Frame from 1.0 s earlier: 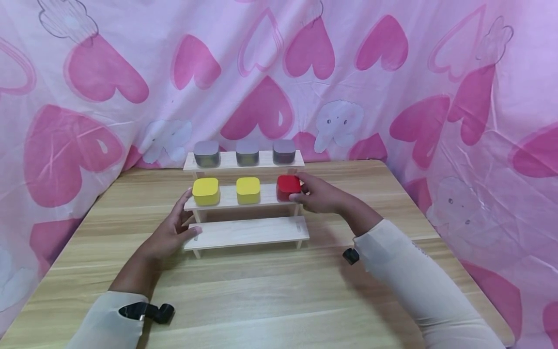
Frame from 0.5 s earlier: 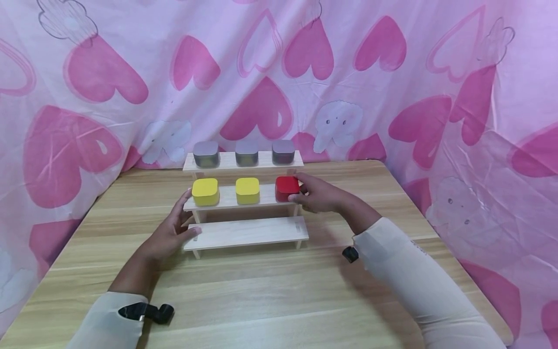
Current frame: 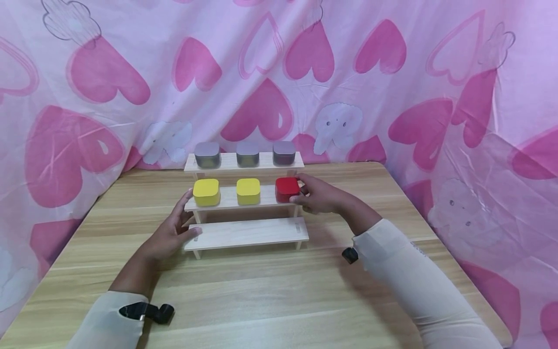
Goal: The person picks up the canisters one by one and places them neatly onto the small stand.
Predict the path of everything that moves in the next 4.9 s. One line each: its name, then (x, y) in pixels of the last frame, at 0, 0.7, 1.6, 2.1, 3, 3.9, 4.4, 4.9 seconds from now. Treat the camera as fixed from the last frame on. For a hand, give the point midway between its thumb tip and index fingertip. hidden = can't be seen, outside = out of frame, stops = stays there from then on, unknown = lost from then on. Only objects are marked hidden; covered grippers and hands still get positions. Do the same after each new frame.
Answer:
right hand: (290, 192) (290, 192) (301, 192) (322, 192) (351, 194) (362, 200) (361, 209) (358, 211)

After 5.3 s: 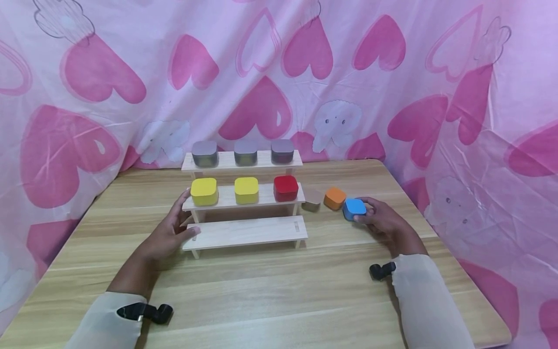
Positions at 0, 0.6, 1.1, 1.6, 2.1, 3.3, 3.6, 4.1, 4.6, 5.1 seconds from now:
blue square canister: (354, 209) (355, 208) (358, 207) (360, 204) (361, 201) (341, 192) (327, 194) (288, 207) (256, 224) (230, 230)
right hand: (356, 210) (358, 210) (361, 208) (364, 205) (363, 202) (343, 194) (327, 196) (287, 210) (254, 226) (228, 233)

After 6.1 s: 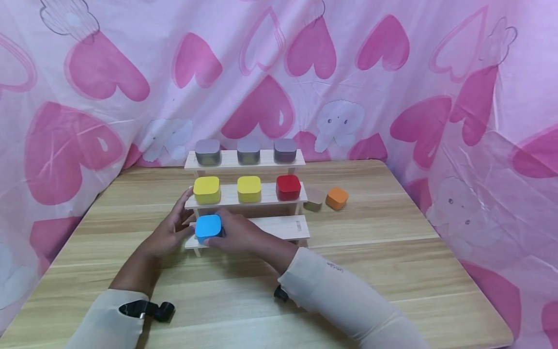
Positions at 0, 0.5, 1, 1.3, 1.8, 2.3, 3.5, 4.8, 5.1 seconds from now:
right hand: (205, 231) (205, 230) (205, 228) (205, 228) (206, 229) (228, 240) (272, 234) (338, 175) (341, 181)

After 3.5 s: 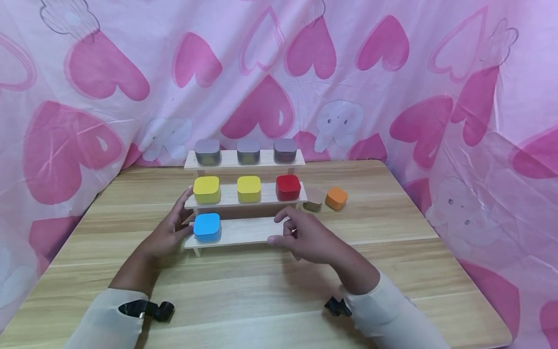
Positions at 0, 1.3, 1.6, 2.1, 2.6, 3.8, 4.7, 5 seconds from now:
orange square canister: (336, 198) (336, 198) (336, 198) (336, 198) (336, 198) (338, 197) (345, 181) (344, 177)
right hand: (272, 234) (338, 175) (341, 181) (345, 189) (343, 193) (341, 198) (348, 182) (348, 177)

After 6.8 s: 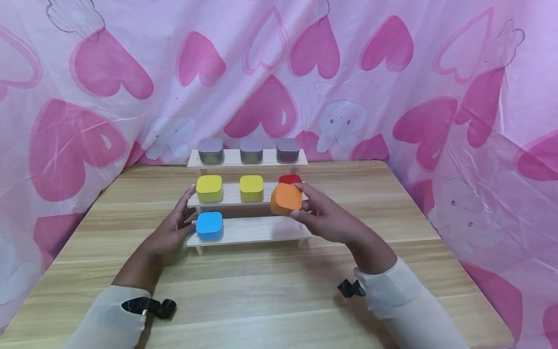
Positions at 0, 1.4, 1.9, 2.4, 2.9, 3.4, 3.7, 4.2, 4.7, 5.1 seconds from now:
orange square canister: (286, 199) (252, 225) stops
right hand: (286, 204) (253, 228) (252, 229) (251, 229) (251, 229) (252, 229) (256, 226) (264, 229) (278, 232) (288, 234)

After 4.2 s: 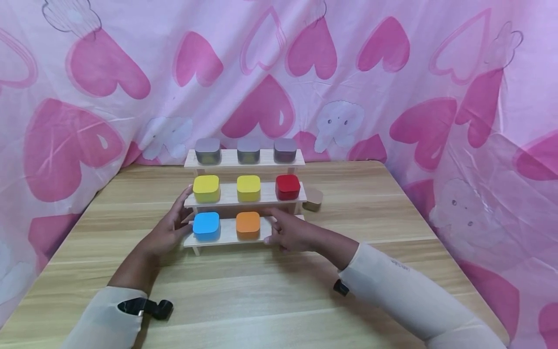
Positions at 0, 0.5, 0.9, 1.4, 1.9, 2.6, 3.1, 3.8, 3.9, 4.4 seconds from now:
right hand: (261, 229) (275, 233) (285, 235) (303, 232) (316, 219) (324, 192) (321, 195) (316, 200) stops

